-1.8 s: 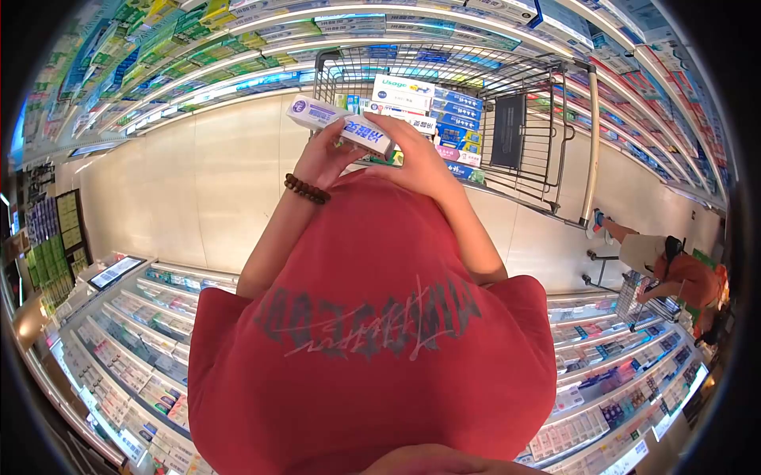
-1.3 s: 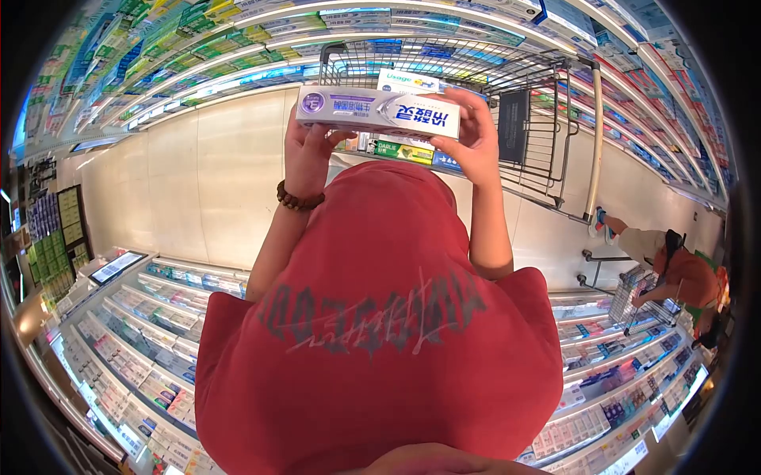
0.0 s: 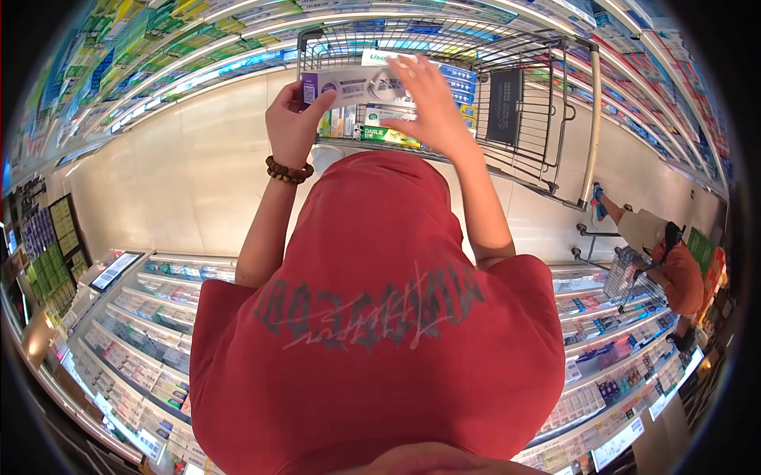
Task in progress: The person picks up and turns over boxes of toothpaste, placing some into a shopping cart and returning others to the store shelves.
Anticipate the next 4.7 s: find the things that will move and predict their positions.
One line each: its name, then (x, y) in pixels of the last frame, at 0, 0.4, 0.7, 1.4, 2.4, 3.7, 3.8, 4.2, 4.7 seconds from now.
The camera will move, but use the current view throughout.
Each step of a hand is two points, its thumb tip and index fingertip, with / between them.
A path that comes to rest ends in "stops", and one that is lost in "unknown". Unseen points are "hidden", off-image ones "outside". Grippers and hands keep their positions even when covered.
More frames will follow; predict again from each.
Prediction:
white and purple toothpaste box: (354, 87) (408, 69) (394, 69) (390, 80) (366, 51) hidden hidden hidden hidden
white and purple toothpaste box: hidden hidden hidden hidden outside (348, 76) (340, 77) (400, 66) (394, 81)
left hand: (330, 93)/(316, 85) (313, 129)/(306, 120) (293, 198)/(282, 191) (300, 242)/(291, 235) (293, 207)/(288, 205) (322, 96)/(309, 73) (318, 95)/(306, 74) (281, 115)/(275, 108) (280, 236)/(272, 238)
right hand: (388, 115)/(393, 62) (417, 89)/(423, 66) (404, 81)/(401, 64) (396, 80)/(392, 75) unknown

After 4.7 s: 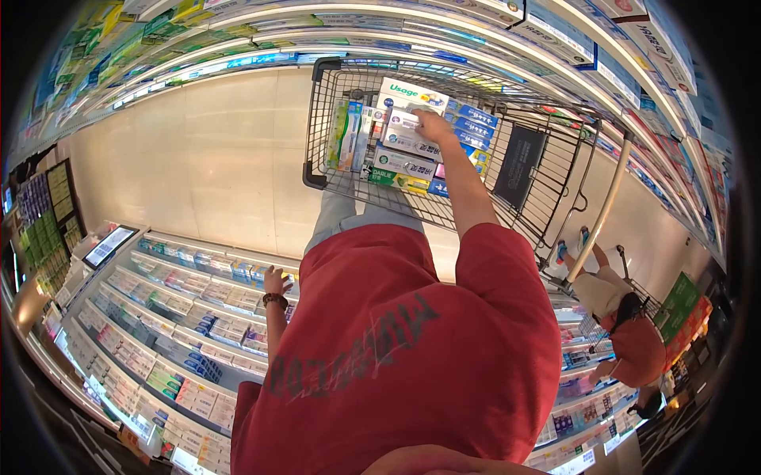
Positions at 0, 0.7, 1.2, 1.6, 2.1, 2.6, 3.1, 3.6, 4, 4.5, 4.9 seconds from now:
white and purple toothpaste box: (411, 122) (475, 142) stops
pink floral toothpaste box: hidden hidden hidden hidden hidden hidden hidden hidden (618, 9) outside (642, 61)
wire shopping cart: (461, 148) (461, 148) (461, 148) (461, 148) (466, 170) (470, 158) (492, 161) (510, 162) (513, 158) stops
left hand: (280, 268)/(272, 265) (294, 257)/(285, 245) (294, 273)/(287, 263) (299, 267)/(293, 257) (303, 187)/(289, 173) (318, 177)/(305, 159) (341, 185)/(331, 167) (367, 184)/(360, 169) (542, 67)/(564, 52) unknown
right hand: (419, 129)/(414, 112) (438, 148)/(451, 146) (432, 145)/(436, 146) (440, 144)/(451, 144) (582, 255)/(596, 259) (575, 269)/(589, 266) (586, 270)/(602, 271) (598, 271)/(612, 272) stops

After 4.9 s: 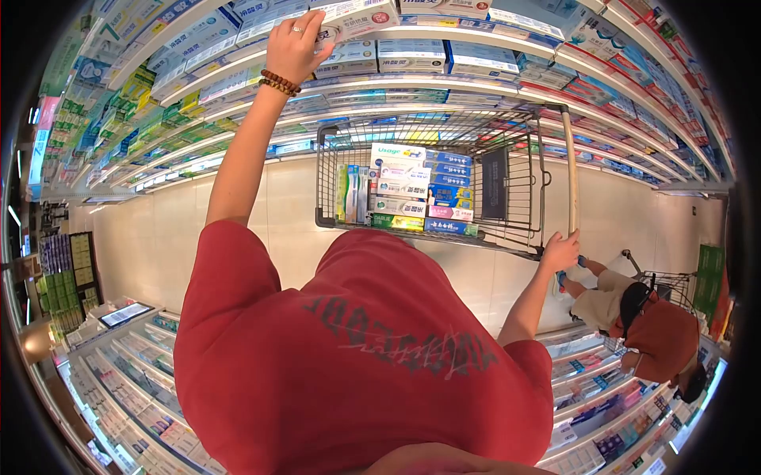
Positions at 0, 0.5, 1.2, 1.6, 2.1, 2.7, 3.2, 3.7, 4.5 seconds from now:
pink floral toothpaste box: (348, 20) (260, 211) (257, 279) (269, 269) (284, 309) (312, 334) (310, 337) stops
left hand: (329, 40)/(325, 14) (311, 196)/(245, 167) (290, 289)/(274, 245) (295, 275)/(281, 254) (262, 305)/(307, 284) (309, 318)/(339, 315) (303, 326)/(339, 313) (296, 330)/(338, 318) (294, 325)/(336, 316)
right hand: (563, 237)/(579, 231) (510, 229)/(527, 215) (425, 244)/(434, 236) stops

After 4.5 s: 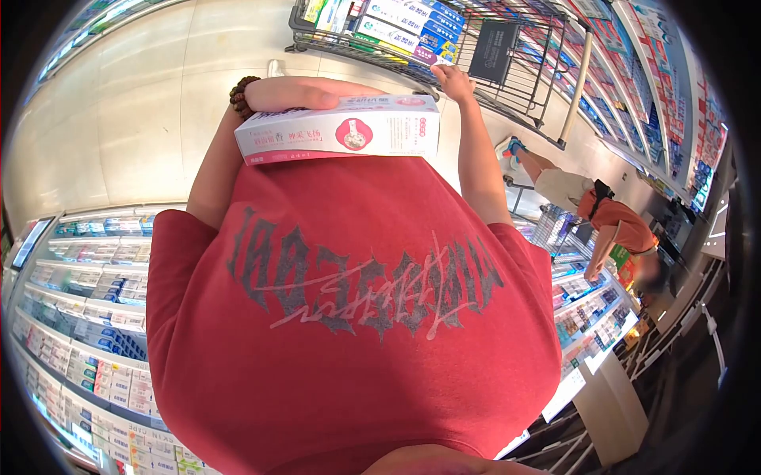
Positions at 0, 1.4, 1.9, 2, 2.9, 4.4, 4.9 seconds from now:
pink floral toothpaste box: (339, 131) (343, 133) (346, 135) (346, 135) (350, 136) (353, 149) (351, 145)
left hand: (335, 100)/(383, 108) (339, 103)/(387, 110) (345, 106)/(389, 113) (345, 105)/(391, 113) (349, 106)/(392, 115) (351, 123)/(400, 121) (346, 120)/(392, 117)

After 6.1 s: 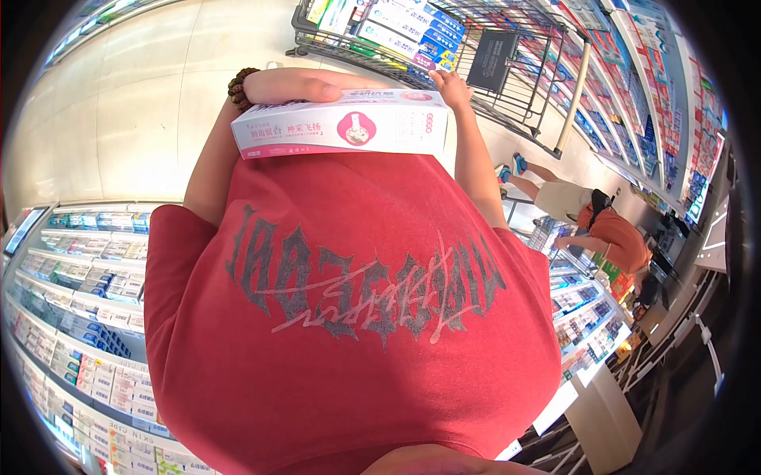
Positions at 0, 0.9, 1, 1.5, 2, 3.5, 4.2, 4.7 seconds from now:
pink floral toothpaste box: (342, 125) (342, 123) (342, 123) (341, 122) (346, 46) (289, 48) (256, 33) outside

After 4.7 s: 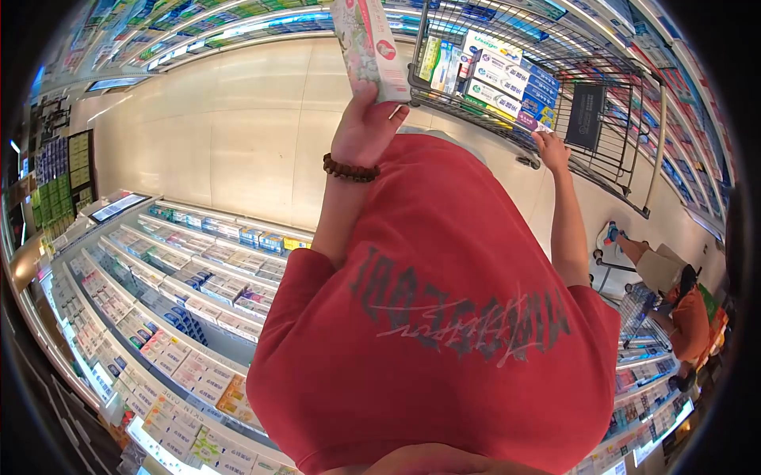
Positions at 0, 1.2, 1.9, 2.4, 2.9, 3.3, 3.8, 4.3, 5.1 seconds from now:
pink floral toothpaste box: (371, 47) (425, 34) (477, 34) (558, 59) (583, 82) (616, 130) (638, 123) (630, 103) (567, 181)
left hand: (366, 87)/(381, 73) (449, 93)/(422, 58) (489, 98)/(508, 70) (604, 116)/(590, 52) (619, 123)/(614, 69) (637, 109)/(637, 80) (590, 80)/(632, 69) (620, 22)/outside (617, 160)/(621, 180)
right hand: (534, 135)/(539, 134) (533, 135)/(539, 135) (561, 111)/(560, 101) unknown

